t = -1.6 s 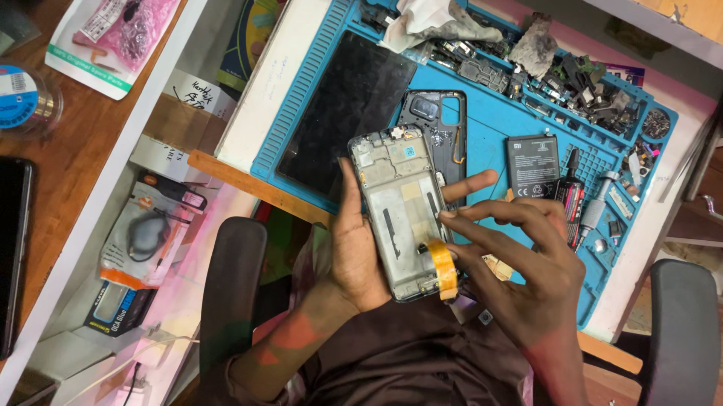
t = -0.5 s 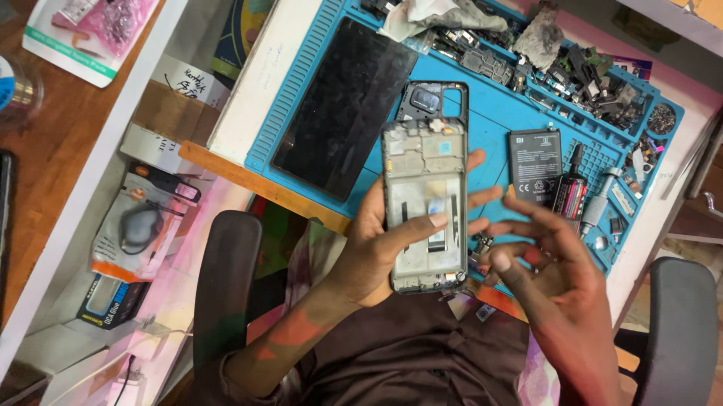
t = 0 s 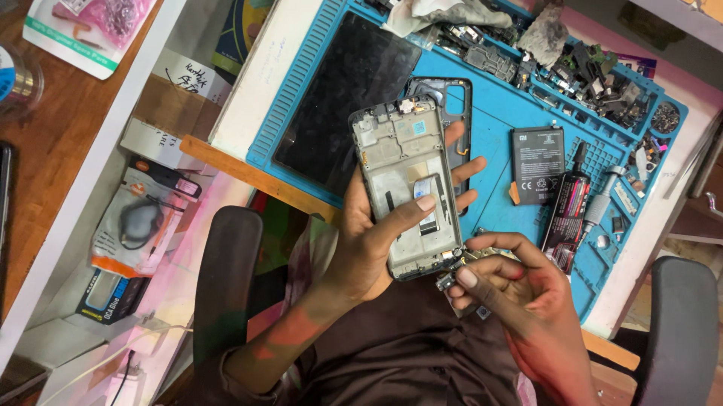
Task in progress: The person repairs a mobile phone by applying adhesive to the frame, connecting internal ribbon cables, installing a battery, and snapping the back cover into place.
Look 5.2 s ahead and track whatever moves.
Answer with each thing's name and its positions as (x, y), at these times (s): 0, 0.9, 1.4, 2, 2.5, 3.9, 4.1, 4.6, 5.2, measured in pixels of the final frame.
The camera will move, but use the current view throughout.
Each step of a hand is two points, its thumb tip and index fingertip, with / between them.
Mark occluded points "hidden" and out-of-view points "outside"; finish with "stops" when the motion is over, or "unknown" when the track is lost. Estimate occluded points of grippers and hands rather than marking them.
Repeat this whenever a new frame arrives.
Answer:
phone mid-frame: (407, 188) (403, 186) (400, 185) (407, 184) (422, 195) (413, 188) (411, 189) (410, 187) (403, 186)
left hand: (429, 200)/(425, 121) (424, 196)/(417, 117) (422, 196)/(411, 119) (429, 201)/(418, 125) (433, 212)/(435, 140) (428, 207)/(437, 127) (429, 207)/(432, 129) (431, 207)/(423, 131) (419, 201)/(421, 125)
right hand: (470, 276)/(472, 243) (462, 264)/(466, 248) (458, 262)/(471, 223) (458, 257)/(467, 225) (458, 273)/(443, 250) (468, 274)/(460, 230) (453, 268)/(442, 241) (456, 260)/(443, 235) (462, 255)/(441, 232)

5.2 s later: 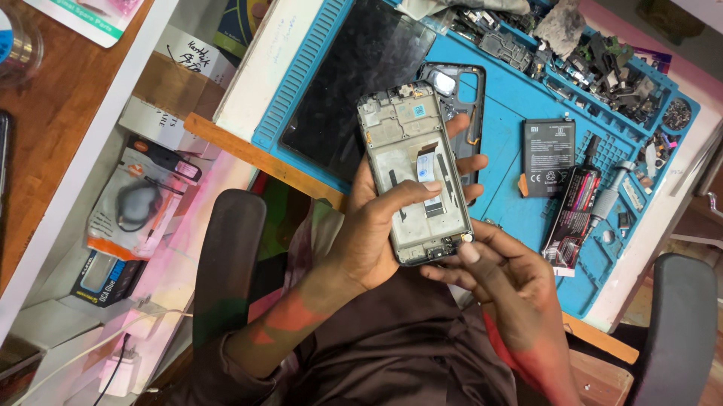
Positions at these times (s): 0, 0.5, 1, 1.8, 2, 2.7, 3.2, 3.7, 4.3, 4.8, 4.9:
phone mid-frame: (416, 174) (410, 165) (423, 178) (417, 195) (418, 195) (403, 197) (401, 203) (406, 204) (361, 146) (371, 139) (381, 148)
left hand: (434, 188)/(437, 110) (430, 181)/(426, 97) (466, 199)/(455, 128) (484, 232)/(458, 142) (483, 233)/(460, 146) (467, 230)/(446, 159) (464, 230)/(454, 169) (473, 225)/(464, 173) (386, 149)/(399, 95) (395, 147)/(377, 73) (400, 155)/(381, 76)
right hand: (472, 246)/(450, 223) (506, 242)/(514, 202) (516, 239)/(526, 197) (516, 236)/(523, 191) (519, 233)/(523, 193) (503, 236)/(506, 196) (498, 239)/(507, 198) (501, 232)/(500, 201) (508, 233)/(497, 239) (485, 222)/(509, 201) (484, 241)/(508, 213)

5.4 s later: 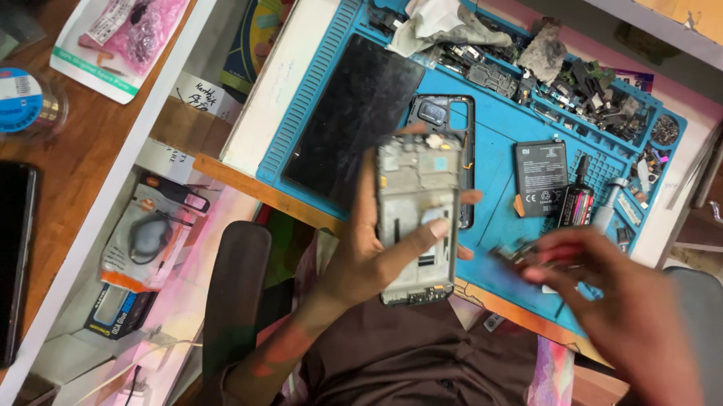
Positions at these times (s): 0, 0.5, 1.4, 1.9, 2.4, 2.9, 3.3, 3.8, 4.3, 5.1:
phone mid-frame: (418, 219) (452, 256) (445, 256) (454, 285) (466, 290) (469, 277) (473, 272) (468, 272) (469, 273) (472, 276)
phone motherboard: (520, 261) (488, 190) (465, 208) (482, 238) (493, 246) (496, 228) (498, 224) (493, 226) (495, 228) (498, 231)
left hand: (440, 225)/(417, 132) (473, 273)/(475, 181) (471, 271)/(475, 182) (491, 306)/(497, 235) (481, 254)/(494, 229) (474, 236)/(490, 217) (478, 233)/(485, 217) (477, 236)/(484, 222) (479, 243)/(484, 217) (476, 245)/(487, 212)
right hand: (539, 280)/(548, 250) (530, 195)/(540, 163) (508, 214)/(502, 190) (512, 253)/(520, 226) (570, 240)/(537, 228) (532, 269)/(530, 209) (511, 269)/(527, 200) (513, 265)/(519, 205) (514, 262)/(527, 206) (523, 256)/(535, 204)

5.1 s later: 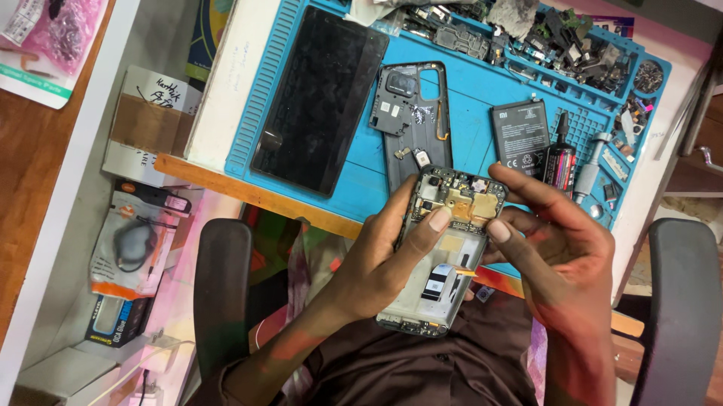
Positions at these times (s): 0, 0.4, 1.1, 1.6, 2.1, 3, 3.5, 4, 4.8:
phone mid-frame: (442, 251) (449, 254) (464, 254) (468, 255) (471, 254) (463, 255) (433, 242) (439, 245) (441, 242)
phone motherboard: (461, 201) (467, 212) (479, 240) (484, 250) (486, 252) (478, 243) (444, 191) (452, 196) (452, 203)
left hand: (439, 218)/(453, 182) (444, 230)/(456, 187) (457, 258)/(468, 213) (459, 267)/(473, 223) (462, 269)/(468, 228) (455, 263)/(466, 220) (423, 210)/(437, 190) (447, 230)/(443, 150) (443, 247)/(435, 152)
right hand: (495, 226)/(505, 170) (511, 230)/(514, 182) (527, 251)/(530, 214) (522, 257)/(528, 228) (526, 255)/(536, 221) (517, 240)/(529, 209) (441, 257)/(503, 150) (470, 223)/(486, 153) (457, 223)/(481, 161)

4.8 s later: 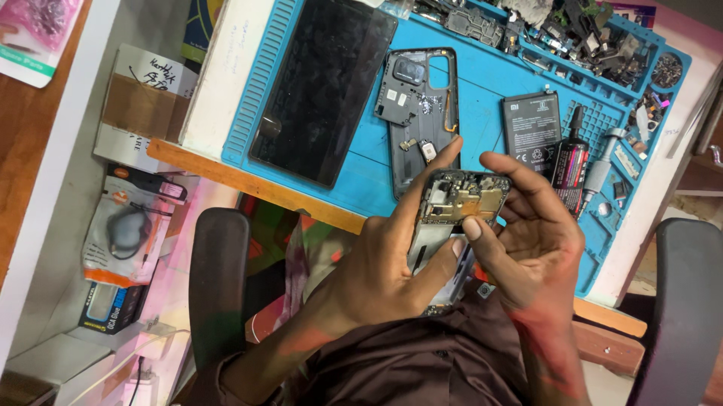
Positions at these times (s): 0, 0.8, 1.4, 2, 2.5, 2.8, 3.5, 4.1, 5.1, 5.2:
phone mid-frame: (451, 240) (457, 239) (451, 240) (443, 240) (426, 234) (431, 240) (412, 218) (406, 215) stops
phone motherboard: (464, 200) (473, 204) (465, 199) (456, 186) (438, 178) (447, 183) (418, 161) (411, 157) (401, 151) (393, 149)
black phone battery: (532, 131) (532, 131) (532, 131) (532, 131) (532, 131) (532, 131) (533, 135) (527, 135) (522, 138) (546, 144)
left hand: (453, 247)/(449, 145) (465, 249)/(443, 150) (455, 237)/(449, 155) (454, 213)/(448, 144) (434, 200)/(431, 136) (423, 197)/(446, 145) (429, 209)/(422, 131) (422, 206)/(416, 140) (412, 201)/(408, 148) (407, 198)/(404, 145)
right hand: (468, 221)/(495, 156) (481, 228)/(510, 153) (468, 218)/(512, 147) (466, 212)/(495, 140) (450, 241)/(481, 142) (437, 239)/(476, 147) (529, 167)/(556, 135) (504, 168)/(572, 96) (512, 164)/(553, 129) (531, 166)/(563, 135)

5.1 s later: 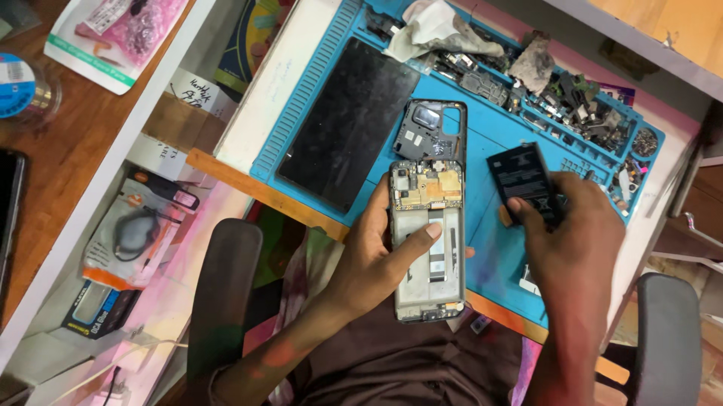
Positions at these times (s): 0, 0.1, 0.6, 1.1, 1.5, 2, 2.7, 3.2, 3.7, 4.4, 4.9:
phone mid-frame: (427, 240) (425, 238) (430, 230) (434, 226) (433, 227) (442, 242) (449, 247) (450, 251) (404, 227) (355, 199) (359, 203)
phone motherboard: (428, 186) (422, 183) (430, 179) (430, 177) (430, 178) (448, 195) (457, 203) (458, 204) (411, 175) (345, 138) (352, 143)
black phone battery: (524, 185) (545, 192) (456, 247) (441, 248) (437, 247) (444, 262) (447, 266) (449, 270) (403, 247) (356, 216) (361, 221)
black motherboard cover with camera lens: (421, 132) (421, 132) (421, 132) (421, 132) (421, 132) (421, 132) (421, 132) (421, 132) (421, 132) (471, 98) (464, 111)
left hand: (436, 230)/(432, 184) (432, 227)/(430, 181) (380, 199)/(414, 159) (402, 202)/(427, 164) (430, 212)/(436, 168) (444, 232)/(450, 191) (449, 243)/(441, 194) (451, 242)/(453, 197) (395, 186)/(420, 163) (331, 148)/(364, 134) (336, 150)/(366, 138)
right hand: (514, 206)/(551, 180) (532, 209)/(559, 186) (473, 264)/(482, 225) (451, 264)/(478, 220) (443, 269)/(453, 227) (478, 218)/(472, 185) (476, 222)/(475, 202) (480, 226)/(481, 200) (478, 183)/(480, 161) (491, 95)/(488, 66) (482, 124)/(471, 77)

